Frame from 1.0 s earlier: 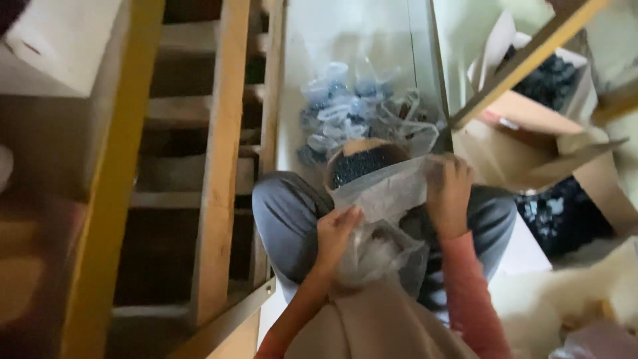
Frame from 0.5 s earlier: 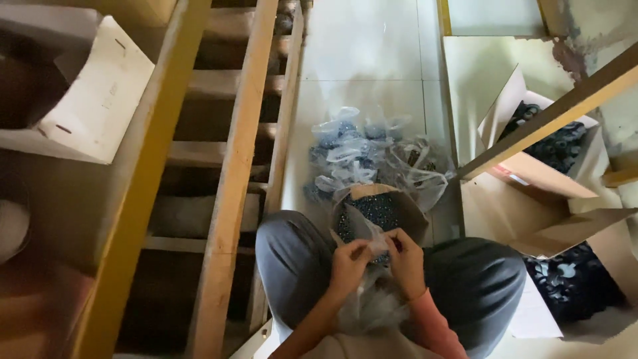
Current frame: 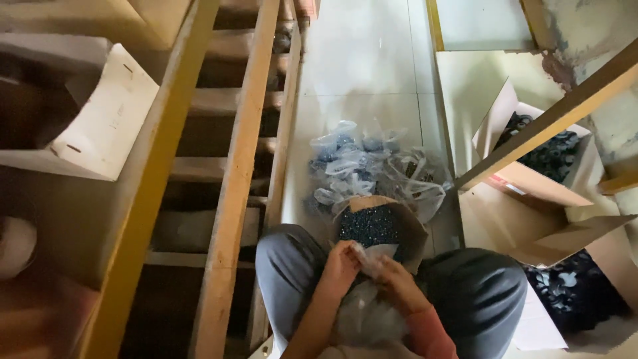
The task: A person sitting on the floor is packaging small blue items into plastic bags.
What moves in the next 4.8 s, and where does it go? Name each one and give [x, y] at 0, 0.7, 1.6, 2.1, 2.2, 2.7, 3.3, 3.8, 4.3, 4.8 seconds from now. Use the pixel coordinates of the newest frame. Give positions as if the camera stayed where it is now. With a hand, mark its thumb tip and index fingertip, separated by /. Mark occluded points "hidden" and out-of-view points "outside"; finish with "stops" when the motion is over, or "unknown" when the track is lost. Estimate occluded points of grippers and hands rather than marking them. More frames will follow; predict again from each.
small clear plastic bag: [372, 259] [377, 249] [361, 221] [362, 226] [362, 228] [369, 222] [364, 220] [361, 225] [364, 227] [361, 234]
handful of small blue beads: hidden hidden hidden hidden hidden [399, 251] [393, 257] [387, 245] [381, 232] hidden
left hand: [351, 242]/[353, 246] [369, 258]/[370, 242] [354, 217]/[359, 207] [353, 224]/[352, 213] [352, 224]/[352, 214] [344, 215]/[344, 209] [344, 216]/[343, 208] [352, 222]/[353, 213] [352, 221]/[355, 216] [354, 222]/[356, 219]
right hand: [375, 265]/[376, 257] [390, 244]/[396, 229] [362, 257]/[372, 248] [361, 258]/[362, 252] [368, 248]/[366, 243] [396, 235]/[392, 236] [391, 239]/[387, 239] [366, 224]/[366, 218] [384, 222]/[376, 218] [361, 221]/[353, 214]

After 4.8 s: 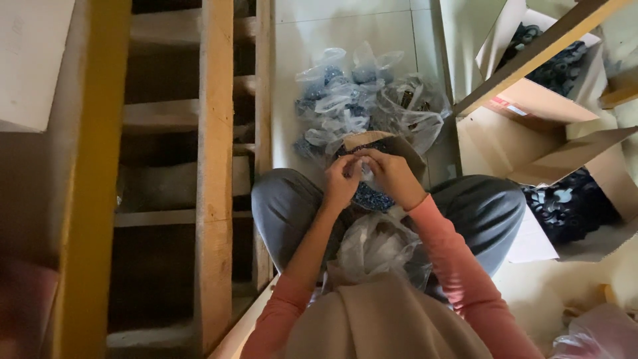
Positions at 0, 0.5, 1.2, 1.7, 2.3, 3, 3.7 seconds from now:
handful of small blue beads: hidden hidden [390, 187] [390, 181] [390, 173] hidden hidden
left hand: [357, 160]/[359, 157] [360, 168]/[361, 168] [362, 182]/[370, 169] stops
right hand: [366, 158]/[357, 151] [383, 163]/[382, 168] [394, 177]/[383, 171] [378, 172]/[371, 162] [392, 172]/[382, 155] [386, 166]/[383, 158] [380, 168]/[376, 158]

